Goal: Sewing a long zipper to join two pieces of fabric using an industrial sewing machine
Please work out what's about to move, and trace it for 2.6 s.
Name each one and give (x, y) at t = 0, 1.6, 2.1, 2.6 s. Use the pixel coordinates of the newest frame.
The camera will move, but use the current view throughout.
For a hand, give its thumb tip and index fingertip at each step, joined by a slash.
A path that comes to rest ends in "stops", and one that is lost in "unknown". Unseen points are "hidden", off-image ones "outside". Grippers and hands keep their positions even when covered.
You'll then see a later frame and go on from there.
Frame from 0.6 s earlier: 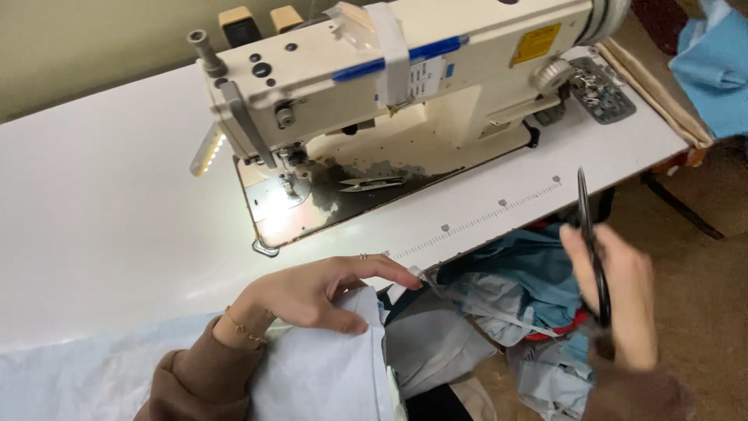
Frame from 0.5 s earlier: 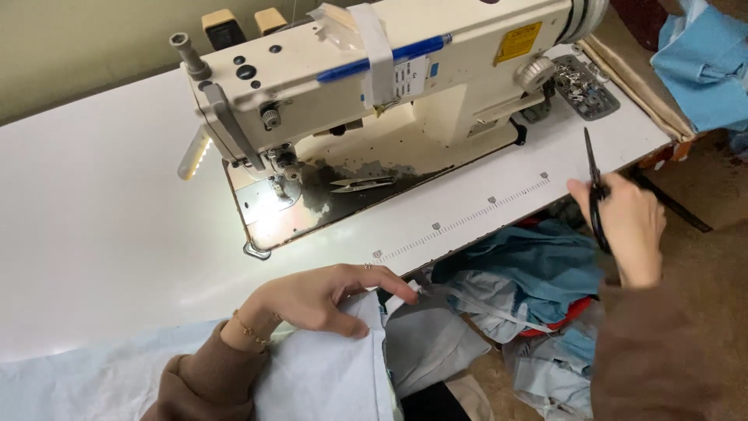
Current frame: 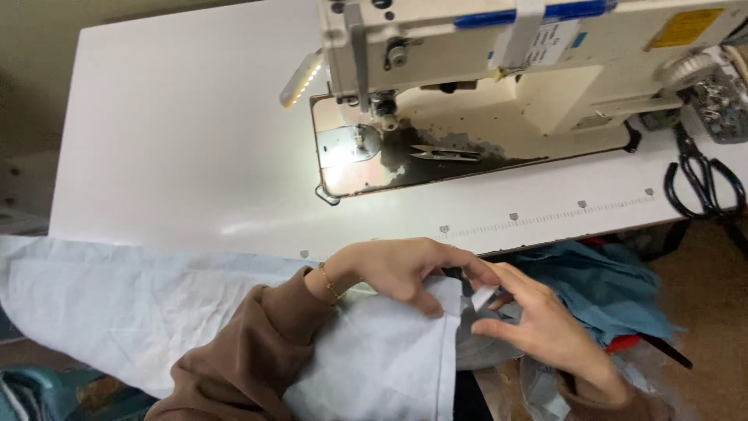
white quilted fabric with blue edge: hidden outside (114, 206) (211, 188)
left hand: (436, 315)/(495, 281) outside (143, 224)/(122, 195) (209, 196)/(174, 163)

